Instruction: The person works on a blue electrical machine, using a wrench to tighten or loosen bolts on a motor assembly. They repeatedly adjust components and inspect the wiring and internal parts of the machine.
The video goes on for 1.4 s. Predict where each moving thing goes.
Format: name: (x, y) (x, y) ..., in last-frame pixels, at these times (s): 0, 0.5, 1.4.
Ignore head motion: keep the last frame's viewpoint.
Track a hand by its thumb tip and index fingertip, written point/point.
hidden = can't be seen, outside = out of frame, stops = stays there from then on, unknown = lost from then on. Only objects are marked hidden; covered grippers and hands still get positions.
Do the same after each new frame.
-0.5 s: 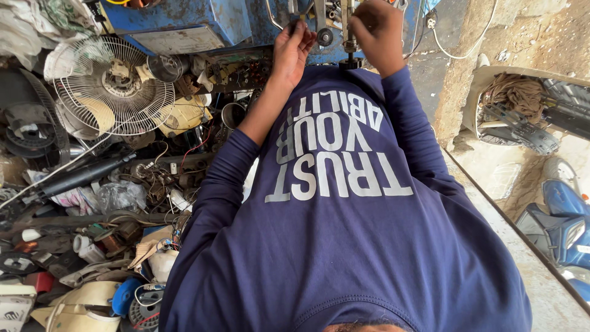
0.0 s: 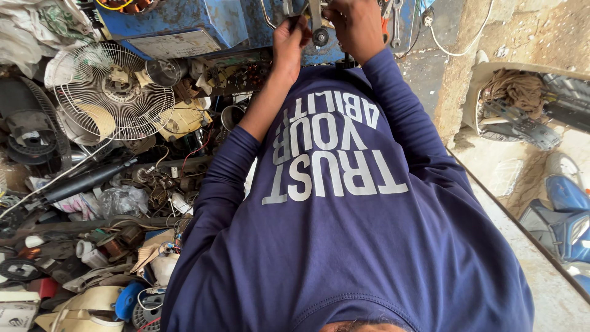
thin yellow wire: (305, 10) (313, 0) hidden
left hand: (303, 20)/(307, 22) (312, 25)/(313, 16) (293, 13)/(296, 16)
right hand: (326, 13)/(330, 12) (341, 4)/(343, 7) (350, 5)/(353, 6)

